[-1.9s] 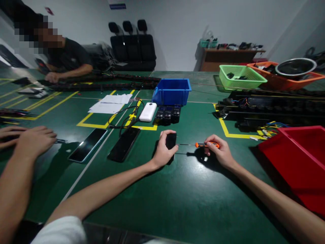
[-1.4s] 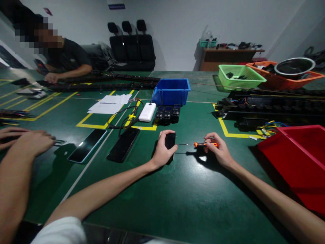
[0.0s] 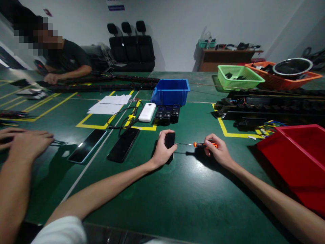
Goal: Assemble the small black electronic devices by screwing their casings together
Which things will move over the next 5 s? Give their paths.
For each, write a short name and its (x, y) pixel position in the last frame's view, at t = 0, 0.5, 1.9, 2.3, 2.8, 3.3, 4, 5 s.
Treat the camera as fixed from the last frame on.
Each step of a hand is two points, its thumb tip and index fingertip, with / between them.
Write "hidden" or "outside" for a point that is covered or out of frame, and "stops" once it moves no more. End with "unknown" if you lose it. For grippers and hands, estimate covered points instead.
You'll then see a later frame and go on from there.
right hand: (205, 141)/(207, 144) (202, 147)/(206, 143) (202, 147)/(206, 144) (202, 145)/(205, 145) (202, 149)/(205, 142) (204, 141)/(207, 143) stops

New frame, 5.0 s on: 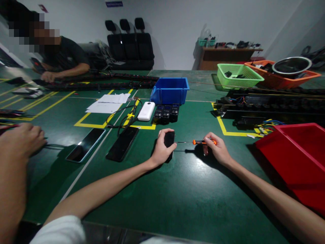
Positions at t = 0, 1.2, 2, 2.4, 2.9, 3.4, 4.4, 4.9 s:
right hand: (205, 138)/(206, 142) (203, 143)/(206, 142) (202, 144)/(204, 138) (202, 143)/(205, 142) (203, 144)/(205, 141) (202, 142)/(205, 143) (200, 145)/(202, 145) (200, 148)/(203, 143)

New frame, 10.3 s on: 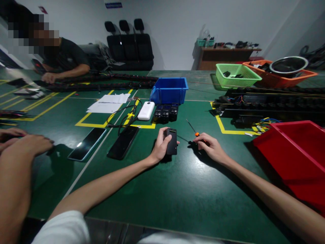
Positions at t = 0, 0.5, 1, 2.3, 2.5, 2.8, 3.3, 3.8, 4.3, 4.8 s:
small black electronic device: (172, 142) (173, 145) (178, 146) (182, 141) (183, 141) (183, 142) (183, 144) (184, 146) (184, 145) (179, 142)
orange and black screwdriver: (197, 135) (195, 137) (189, 142) (196, 137) (196, 137) (197, 137) (198, 137) (198, 136) (196, 136) (190, 132)
left hand: (171, 135)/(170, 130) (175, 138)/(170, 129) (186, 157)/(179, 135) (182, 145)/(176, 132) (182, 146)/(176, 132) (183, 147)/(177, 133) (184, 152)/(180, 135) (179, 143)/(180, 136) (186, 150)/(184, 132) (188, 145)/(186, 132)
right hand: (199, 142)/(194, 142) (196, 146)/(192, 145) (188, 166)/(185, 147) (191, 151)/(189, 139) (191, 151)/(190, 138) (192, 150)/(190, 137) (193, 150)/(191, 137) (193, 150)/(190, 137) (190, 148)/(189, 136) (187, 143)/(183, 133)

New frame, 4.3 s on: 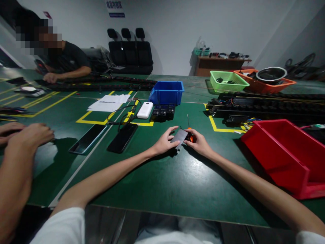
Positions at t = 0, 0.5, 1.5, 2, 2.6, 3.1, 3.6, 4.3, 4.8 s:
small black electronic device: (179, 139) (174, 136) (168, 136) stops
left hand: (180, 142)/(179, 128) (182, 138)/(181, 127) (176, 132)/(173, 124) (176, 132)/(173, 125) (176, 132)/(173, 126) (176, 132)/(173, 126) (176, 133)/(174, 127) (177, 133)/(178, 128) (176, 134)/(178, 128)
right hand: (185, 142)/(184, 131) (182, 137)/(179, 128) (191, 133)/(190, 130) (193, 133)/(192, 133) (193, 133)/(192, 134) (193, 133)/(192, 134) (194, 132)/(193, 133) (196, 128)/(196, 131) (195, 129)/(196, 133)

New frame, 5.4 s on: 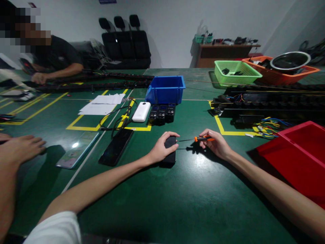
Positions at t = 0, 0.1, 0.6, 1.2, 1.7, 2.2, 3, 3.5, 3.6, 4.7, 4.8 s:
right hand: (207, 132)/(201, 137) (205, 133)/(201, 138) (200, 138)/(199, 142) (200, 139)/(198, 142) (199, 141)/(198, 142) (199, 142)/(197, 141) (208, 130)/(197, 137) (200, 141)/(195, 142) (200, 142)/(195, 141) (205, 132)/(195, 135) (202, 134)/(194, 139)

